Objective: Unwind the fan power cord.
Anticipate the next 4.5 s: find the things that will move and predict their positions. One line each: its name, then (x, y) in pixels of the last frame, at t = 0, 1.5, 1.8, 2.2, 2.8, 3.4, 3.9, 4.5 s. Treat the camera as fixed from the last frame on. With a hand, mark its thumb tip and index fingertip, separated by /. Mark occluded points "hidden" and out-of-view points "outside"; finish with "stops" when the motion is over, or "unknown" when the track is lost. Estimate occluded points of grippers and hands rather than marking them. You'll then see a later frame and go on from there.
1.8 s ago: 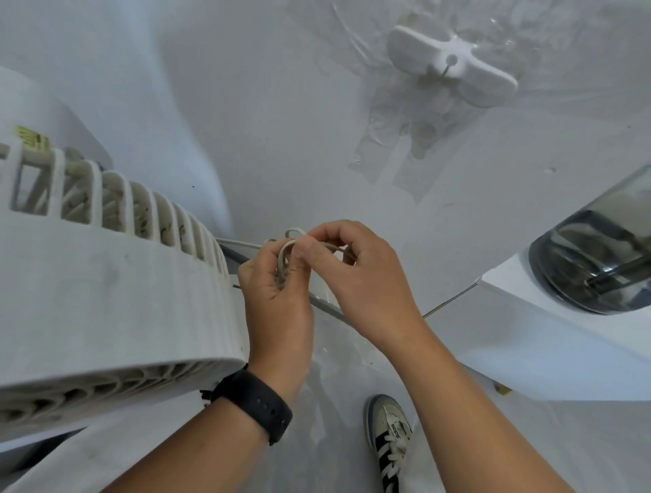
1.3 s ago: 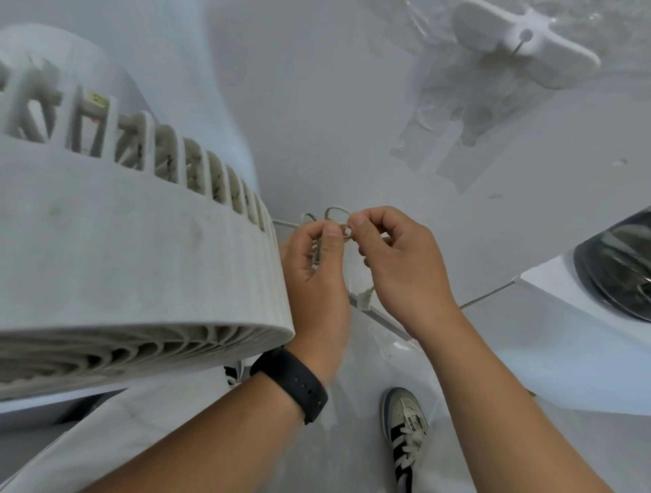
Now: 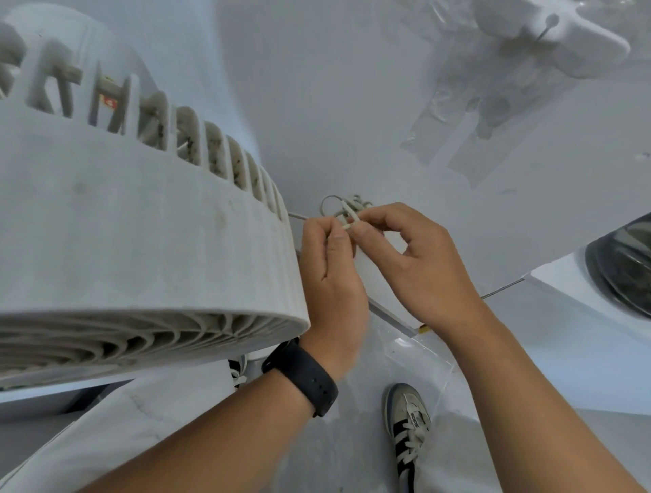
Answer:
white fan power cord with plug: (346, 212) (334, 211) (339, 205) (347, 192) (368, 224) (379, 236) (423, 249) (408, 247)
left hand: (334, 226)/(353, 237) (329, 230)/(348, 228) (345, 226)/(349, 229) (334, 225)/(353, 236) (358, 233)/(377, 237) (403, 257)/(412, 246) (424, 248)/(429, 236) (415, 255)/(399, 229)
right hand: (356, 223)/(346, 219) (356, 228)/(348, 232) (360, 228)/(355, 230) (365, 214)/(357, 209) (389, 220)/(376, 226) (505, 172)/(496, 178) (469, 207)/(451, 213) (592, 197)/(552, 192)

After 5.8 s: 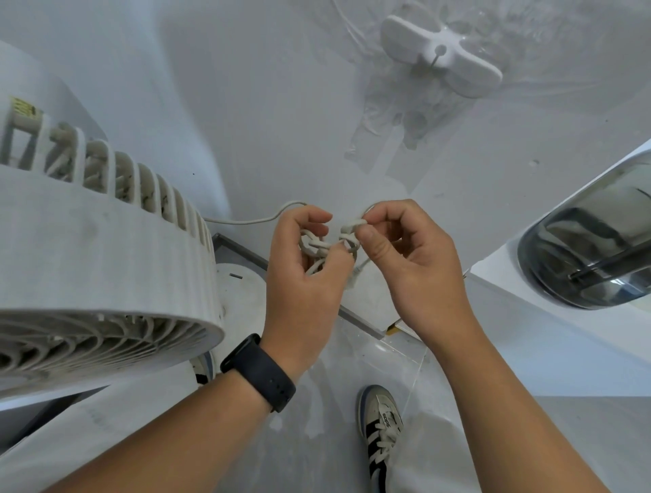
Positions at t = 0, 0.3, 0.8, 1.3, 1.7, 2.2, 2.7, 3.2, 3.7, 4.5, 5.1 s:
white fan power cord with plug: (332, 244) (336, 238) (340, 239) (343, 244) (345, 251) (343, 255) (342, 271) (345, 260) (348, 260) (345, 257) (356, 245)
left hand: (346, 243)/(333, 221) (340, 227)/(330, 208) (326, 224)/(342, 225) (342, 230)/(352, 230) (329, 236)/(342, 243) (328, 225)/(342, 239) (331, 226)/(347, 259) (315, 220)/(339, 250) (341, 238)/(362, 260) (340, 248)/(364, 247) (338, 232)/(361, 240)
right hand: (357, 227)/(363, 225) (371, 216)/(372, 219) (358, 212)/(350, 210) (340, 210)/(348, 232) (366, 202)/(362, 232) (359, 203)/(354, 233) (342, 218)/(347, 238) (373, 206)/(365, 240) (348, 219)/(351, 238) (350, 218)/(349, 231) (369, 197)/(367, 224)

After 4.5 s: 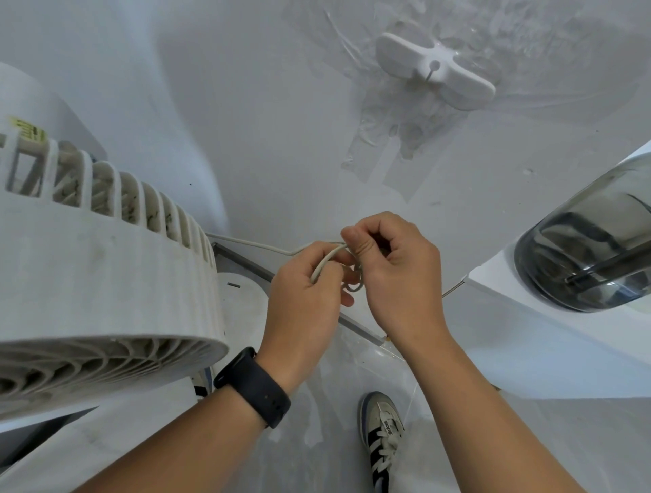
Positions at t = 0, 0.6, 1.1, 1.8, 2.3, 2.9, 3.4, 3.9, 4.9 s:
white fan power cord with plug: (346, 266) (356, 255) (358, 249) (353, 254) (352, 259) (356, 258) (354, 256) (357, 260) (347, 259)
left hand: (340, 258)/(364, 256) (338, 242)/(361, 250) (333, 241)/(354, 252) (338, 262)/(355, 273) (338, 243)/(355, 263) (348, 249)/(360, 269) (340, 241)/(355, 263) (335, 249)/(351, 262) (307, 238)/(333, 244)
right hand: (349, 228)/(349, 241) (368, 207)/(367, 233) (380, 210)/(372, 232) (362, 221)/(361, 235) (355, 214)/(350, 230) (365, 208)/(362, 234) (373, 225)/(361, 238) (377, 224)/(360, 232) (401, 216)/(386, 220)

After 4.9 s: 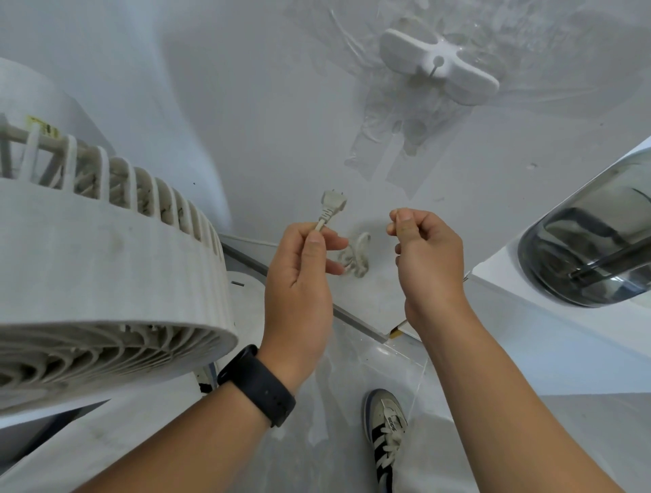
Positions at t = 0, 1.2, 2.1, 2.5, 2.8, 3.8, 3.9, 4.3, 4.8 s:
white fan power cord with plug: (352, 254) (324, 406) (323, 398) (317, 393) (323, 399) (322, 397) (321, 395) (320, 396) (311, 396)
left hand: (312, 235)/(337, 240) (313, 406)/(335, 407) (318, 397)/(338, 370) (319, 391)/(312, 378) (318, 394)/(304, 406) (313, 378)/(306, 397) (314, 380)/(305, 398) (310, 385)/(303, 394) (305, 388)/(304, 401)
right hand: (405, 212)/(390, 216) (492, 364)/(449, 358) (342, 373)/(332, 371) (352, 370)/(348, 395) (351, 367)/(339, 382) (332, 394)/(336, 341) (337, 385)/(339, 332) (331, 395)/(329, 348) (316, 401)/(308, 366)

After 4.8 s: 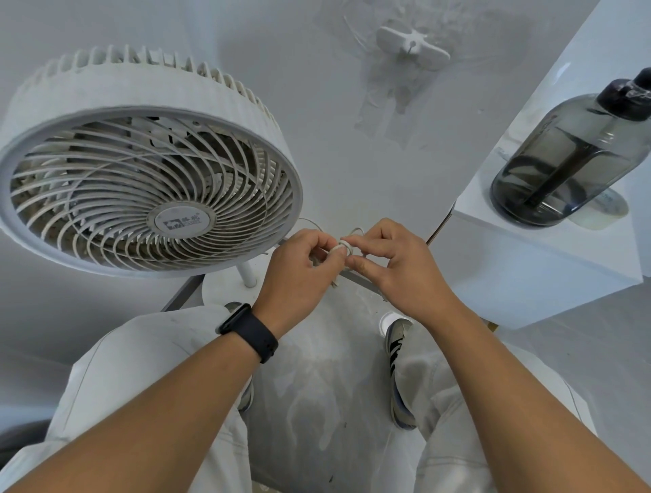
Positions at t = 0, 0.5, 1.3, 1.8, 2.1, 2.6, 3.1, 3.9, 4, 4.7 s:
white fan power cord with plug: (343, 254) (348, 260) (347, 263) (355, 255) (359, 253) (352, 258) (355, 255) (356, 258) (358, 257) (365, 254)
left hand: (339, 247)/(339, 256) (345, 241)/(341, 251) (343, 241)/(343, 262) (345, 235)/(350, 252) (344, 237)/(354, 249) (337, 235)/(346, 256) (332, 228)/(343, 250) (348, 244)/(348, 271) (347, 243)/(350, 269) (345, 246)/(356, 267)
right hand: (345, 258)/(339, 239) (354, 246)/(348, 241) (353, 250)/(353, 248) (361, 233)/(356, 232) (372, 231)/(366, 233) (356, 240)/(351, 243) (369, 232)/(360, 242) (364, 235)/(357, 248) (369, 233)/(361, 244) (387, 233)/(377, 238)

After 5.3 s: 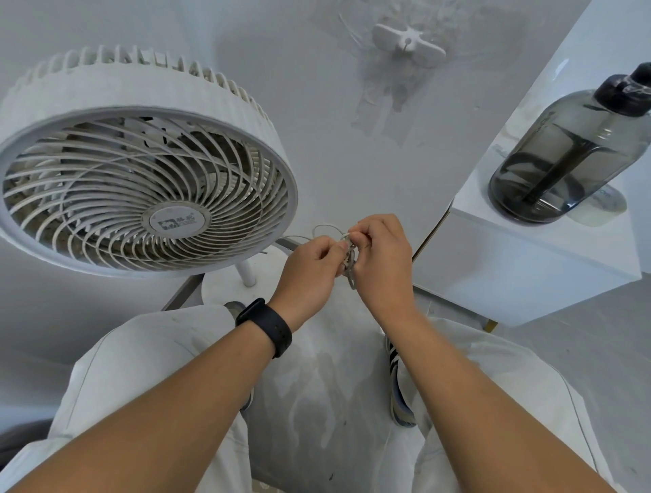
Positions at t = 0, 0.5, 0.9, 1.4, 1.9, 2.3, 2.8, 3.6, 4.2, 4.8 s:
white fan power cord with plug: (349, 256) (353, 259) (356, 262) (357, 254) (347, 260) (341, 266) (343, 279) (355, 257) (346, 254) (343, 259)
left hand: (342, 241)/(334, 268) (342, 246)/(339, 270) (352, 249)/(347, 274) (343, 237)/(347, 265) (335, 233)/(346, 251) (347, 249)/(361, 255) (348, 256)/(356, 245) (356, 265)/(351, 260) (335, 238)/(344, 242) (336, 240)/(347, 236)
right hand: (365, 237)/(356, 238) (367, 237)/(354, 238) (371, 239)/(356, 244) (370, 228)/(360, 232) (358, 241)/(346, 239) (369, 222)/(356, 225) (410, 207)/(396, 204) (392, 214)/(384, 220) (366, 234)/(360, 221) (351, 249)/(347, 230)

